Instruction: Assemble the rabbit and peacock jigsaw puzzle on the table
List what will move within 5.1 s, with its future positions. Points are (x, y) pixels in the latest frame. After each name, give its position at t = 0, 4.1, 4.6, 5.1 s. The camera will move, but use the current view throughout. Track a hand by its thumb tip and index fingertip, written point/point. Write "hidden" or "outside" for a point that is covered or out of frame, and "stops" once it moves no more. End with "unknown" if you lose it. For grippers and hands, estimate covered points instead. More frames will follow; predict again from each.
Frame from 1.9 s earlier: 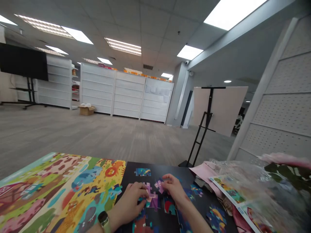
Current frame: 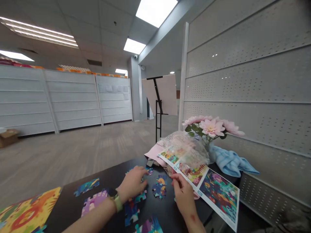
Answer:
blue leafy puzzle strip: (87, 186) (87, 186) (102, 188) (101, 191)
left hand: (145, 182)/(149, 178) (86, 194)/(91, 187) (82, 201)/(92, 194) (80, 203)/(91, 196)

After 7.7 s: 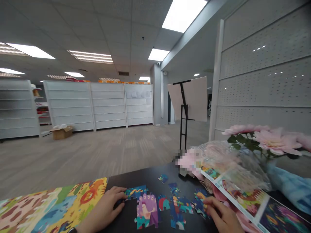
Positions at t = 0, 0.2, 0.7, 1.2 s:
left hand: (124, 203)/(129, 199) (123, 207)/(129, 192) outside/(142, 207) outside
right hand: (206, 205)/(205, 208) (207, 205)/(204, 207) (200, 216)/(191, 207) unknown

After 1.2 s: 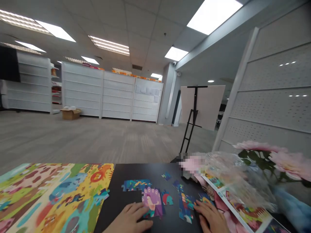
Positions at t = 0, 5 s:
small blue puzzle piece: (167, 176) (180, 183)

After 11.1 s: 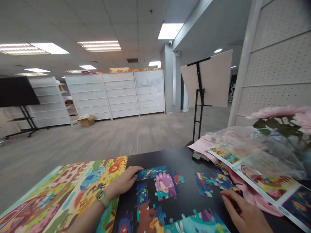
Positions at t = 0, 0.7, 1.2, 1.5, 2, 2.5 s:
dark blue edge puzzle piece: (141, 175) (153, 179) (154, 181) stops
blue leafy puzzle strip: (153, 172) (164, 176) (166, 178) stops
brown bear puzzle section: (146, 217) (146, 217) (146, 217) (145, 212) (144, 211) (144, 209)
left hand: (137, 176)/(144, 170) (151, 178)/(158, 176) (148, 183)/(157, 178) (134, 193)/(147, 178) (140, 193)/(149, 180) (141, 193)/(149, 179)

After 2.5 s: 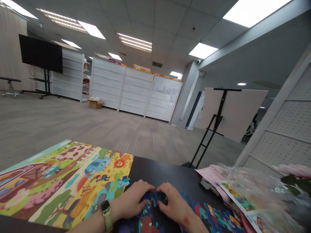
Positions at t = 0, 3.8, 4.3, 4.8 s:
brown bear puzzle section: (147, 224) hidden (147, 232) (147, 232)
blue and orange puzzle piece: hidden (240, 227) (233, 219) (235, 216)
right hand: (162, 203)/(156, 195) (243, 231)/(230, 218) (235, 219)/(229, 209) (235, 217)/(237, 217)

